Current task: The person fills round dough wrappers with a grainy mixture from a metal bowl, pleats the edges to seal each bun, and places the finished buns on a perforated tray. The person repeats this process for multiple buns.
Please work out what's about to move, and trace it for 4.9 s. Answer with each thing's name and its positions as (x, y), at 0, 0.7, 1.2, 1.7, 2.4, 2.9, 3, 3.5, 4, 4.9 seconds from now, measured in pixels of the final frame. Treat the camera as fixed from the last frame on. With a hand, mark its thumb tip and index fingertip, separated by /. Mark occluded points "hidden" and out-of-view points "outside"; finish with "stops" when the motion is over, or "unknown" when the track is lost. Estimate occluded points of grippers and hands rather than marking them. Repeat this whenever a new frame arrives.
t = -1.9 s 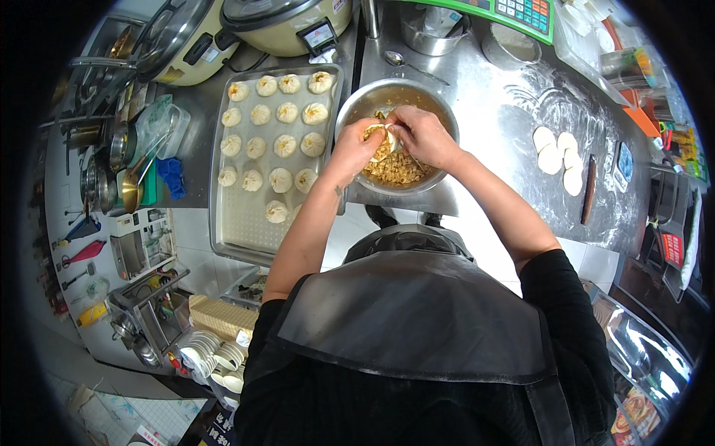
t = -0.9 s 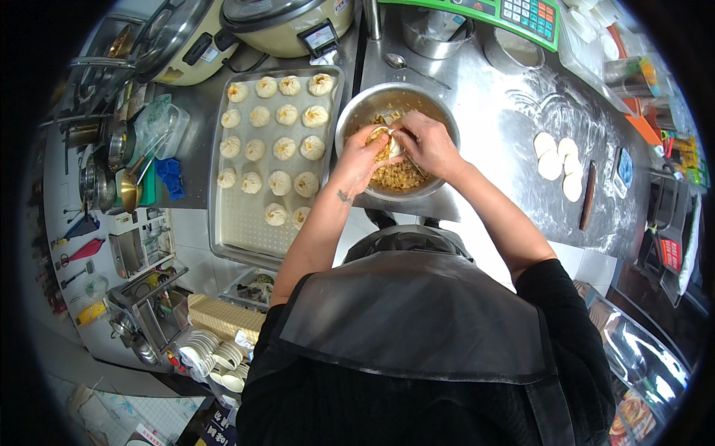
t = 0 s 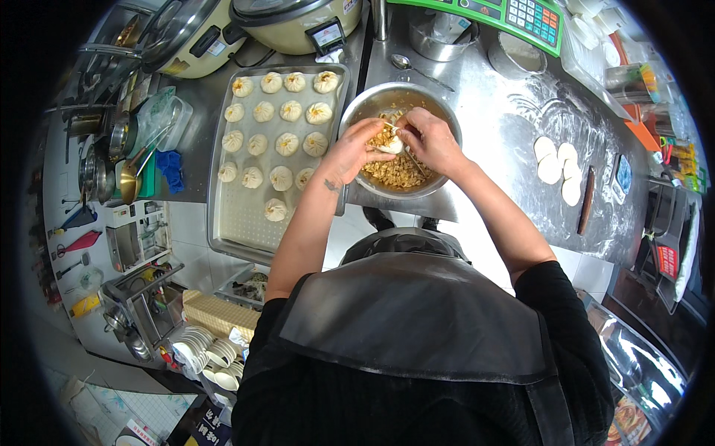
left hand: (378, 123)/(388, 120) (385, 136)/(394, 130) (384, 133)/(389, 129) (390, 131)/(398, 124) (394, 139)/(402, 126) (392, 128)/(397, 121) (394, 130)/(398, 120) (387, 126)/(394, 120) (390, 137)/(398, 124) (379, 135)/(390, 129)
right hand: (403, 134)/(403, 126) (399, 132)/(399, 127) (401, 141)/(404, 139) (407, 144)/(411, 138) (406, 137)/(406, 131) (407, 136)/(407, 128) (407, 135)/(406, 126) (409, 132)/(410, 124) (406, 136)/(402, 124) (403, 136)/(405, 137)

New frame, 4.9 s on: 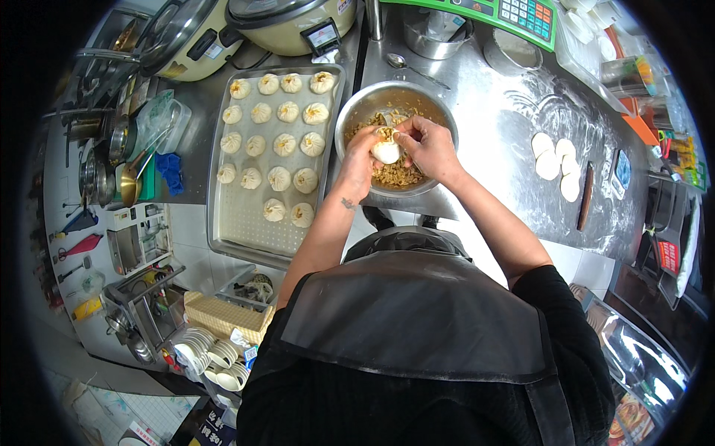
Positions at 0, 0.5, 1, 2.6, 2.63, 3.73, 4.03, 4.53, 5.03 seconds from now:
pleated filled dough bun: (385, 147) (387, 149) (388, 148) (389, 140) (388, 139) (398, 153) (397, 181) (358, 205) (354, 205)
left hand: (375, 133)/(386, 128) (386, 134)/(391, 126) (388, 138)/(395, 128) (367, 97)/(403, 119) (361, 99)/(400, 116) (341, 137)/(390, 129) (354, 160)/(395, 157) (322, 192)/(360, 188) (320, 191)/(355, 187)
right hand: (399, 134)/(400, 135) (400, 141)/(401, 133) (401, 140)/(398, 131) (402, 138)/(402, 130) (402, 138)/(403, 131) (407, 173)/(399, 133) (407, 185)/(399, 157) (399, 143)/(396, 142) (357, 136)/(355, 135)

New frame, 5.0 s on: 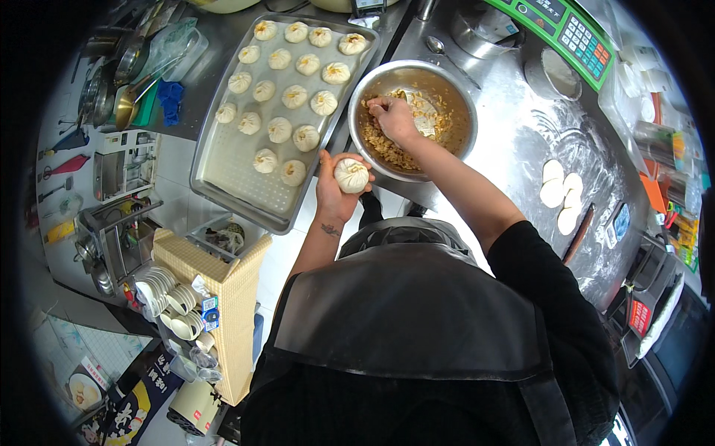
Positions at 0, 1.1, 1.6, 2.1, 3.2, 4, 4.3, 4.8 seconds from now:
pleated filled dough bun: (351, 175) (339, 173) (339, 148) (336, 143) (285, 155) (302, 155) (291, 163) (271, 166)
left hand: (318, 152)/(356, 157) (308, 151)/(344, 154) (305, 129)/(341, 128) (303, 126)/(339, 124) (244, 158)/(279, 134) (256, 139)/(306, 132) (245, 154)/(291, 138) (231, 173)/(266, 148)
right hand: (372, 107)/(369, 105) (366, 117)/(360, 116) (367, 142)/(356, 140) (350, 151)/(348, 144) (299, 152)/(299, 143) (322, 161)/(304, 146) (300, 173)/(289, 133) (280, 184)/(262, 152)

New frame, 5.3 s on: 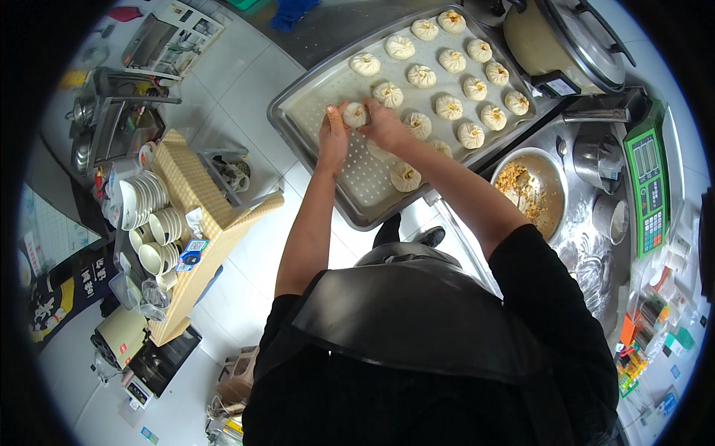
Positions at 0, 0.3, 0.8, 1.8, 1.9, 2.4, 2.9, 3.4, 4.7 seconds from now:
round dough wrapper: (564, 298) (564, 298) (564, 298) (560, 304) (550, 286) (481, 225) (469, 194) (470, 199) (485, 185)
metal filling spoon: (521, 191) (521, 191) (521, 191) (521, 191) (521, 191) (511, 177) (512, 195) (515, 222) (514, 203)
left hand: (331, 105)/(347, 104) (333, 106)/(344, 106) (482, 153)/(474, 148) (536, 246)/(532, 236) (539, 236)/(539, 242) (477, 208)/(480, 199) (464, 179)/(466, 172) (465, 188)/(470, 180) (478, 157)/(485, 161)
right hand: (358, 130)/(363, 101) (356, 128)/(360, 103) (533, 229)/(541, 218) (550, 294)/(555, 289) (546, 278)/(548, 273) (508, 194)/(508, 192) (517, 206)/(514, 201) (513, 234)/(512, 236) (516, 214)/(516, 200)

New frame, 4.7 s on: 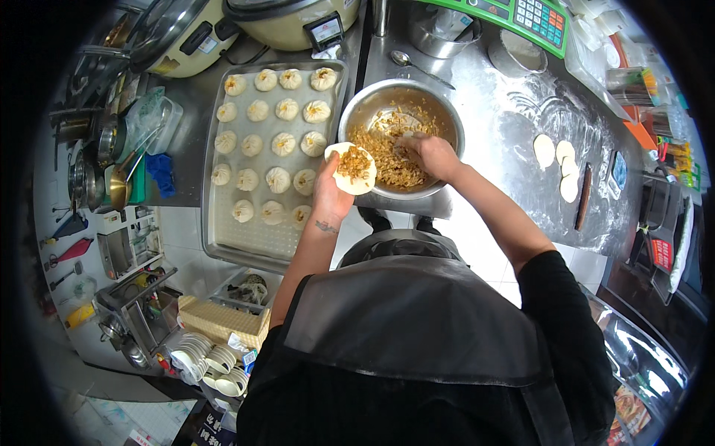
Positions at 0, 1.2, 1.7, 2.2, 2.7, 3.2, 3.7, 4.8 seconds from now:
round dough wrapper: (351, 168) (375, 140) (347, 157) (344, 164) (371, 147) (378, 142) (343, 163) (369, 146)
metal filling spoon: (407, 145) (387, 145) (404, 147) (394, 166) (406, 136) (408, 133) (393, 160) (419, 135)
left hand: (332, 153)/(346, 146) (347, 121)/(370, 114) (322, 142)/(344, 135) (321, 150)/(341, 143) (345, 128)/(362, 123) (349, 124)/(369, 119) (315, 150)/(338, 142) (347, 124)/(370, 118)
right hand: (418, 151)/(408, 141) (412, 172)/(403, 155) (418, 153)/(407, 144) (405, 169)/(401, 166) (426, 157)/(418, 150) (429, 166)/(422, 145) (401, 161)/(395, 158) (433, 165)/(428, 148)

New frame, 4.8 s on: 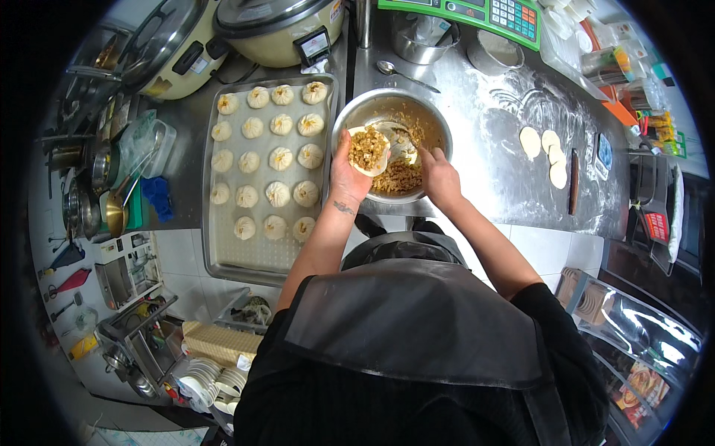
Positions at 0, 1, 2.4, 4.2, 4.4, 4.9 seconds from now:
round dough wrapper: (368, 151) (386, 153) (388, 155) (386, 146) stops
metal filling spoon: (411, 139) hidden (409, 167) stops
left hand: (342, 133)/(364, 126) (366, 142)/(376, 132) (384, 142)/(378, 130) (388, 132)/(388, 128) (382, 126)/(383, 123) (389, 138)/(389, 134)
right hand: (427, 166)/(421, 151) (404, 143)/(400, 141) (400, 140)/(395, 128) (395, 127)/(394, 120) (395, 121)/(394, 116) (394, 126)/(392, 121)

